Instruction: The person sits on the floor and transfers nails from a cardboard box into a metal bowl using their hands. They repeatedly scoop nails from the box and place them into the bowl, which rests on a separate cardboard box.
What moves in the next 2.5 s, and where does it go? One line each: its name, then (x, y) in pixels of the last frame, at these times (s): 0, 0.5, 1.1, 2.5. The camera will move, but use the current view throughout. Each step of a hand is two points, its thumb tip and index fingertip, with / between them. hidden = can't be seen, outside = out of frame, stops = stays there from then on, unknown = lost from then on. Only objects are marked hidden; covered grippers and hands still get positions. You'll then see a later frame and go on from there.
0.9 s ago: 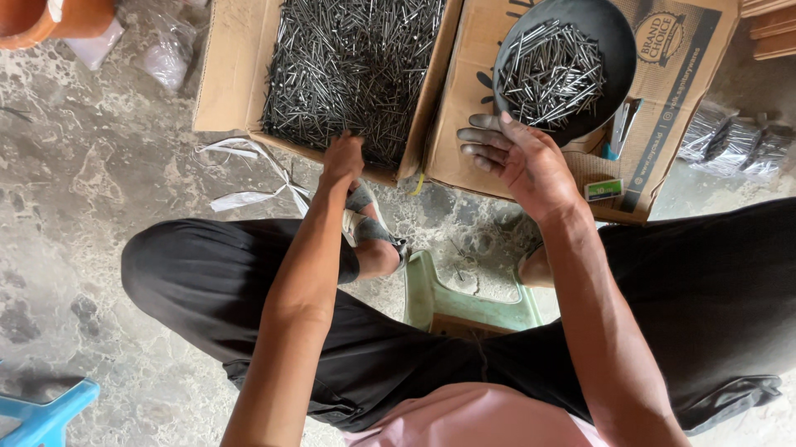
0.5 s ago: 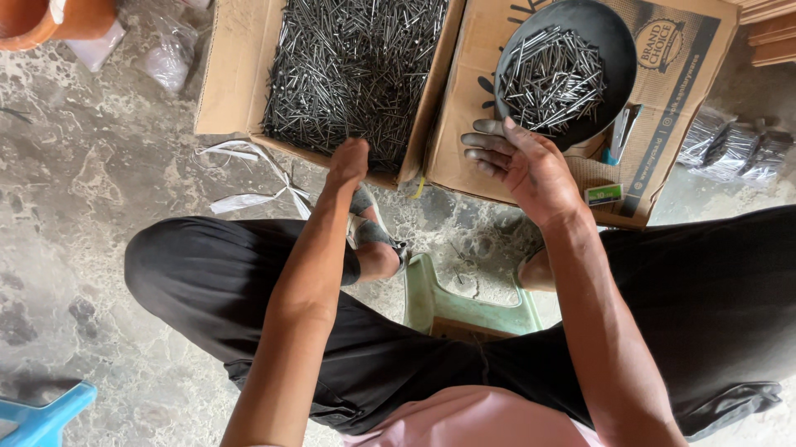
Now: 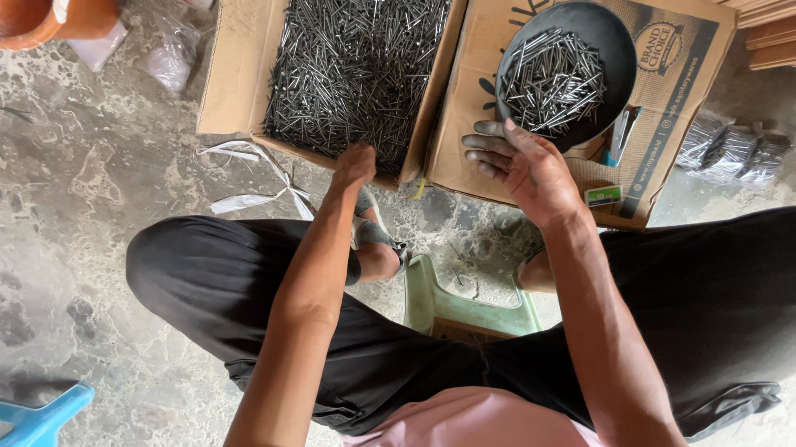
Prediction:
handful of steel nails: hidden (365, 145) (374, 112) hidden
left hand: (371, 171)/(367, 162) (372, 179)/(373, 169) (379, 123)/(380, 98) (372, 171)/(381, 161)
right hand: (507, 121)/(478, 123) (503, 123)/(474, 124) (498, 127)/(472, 127) (580, 97)/(518, 98)

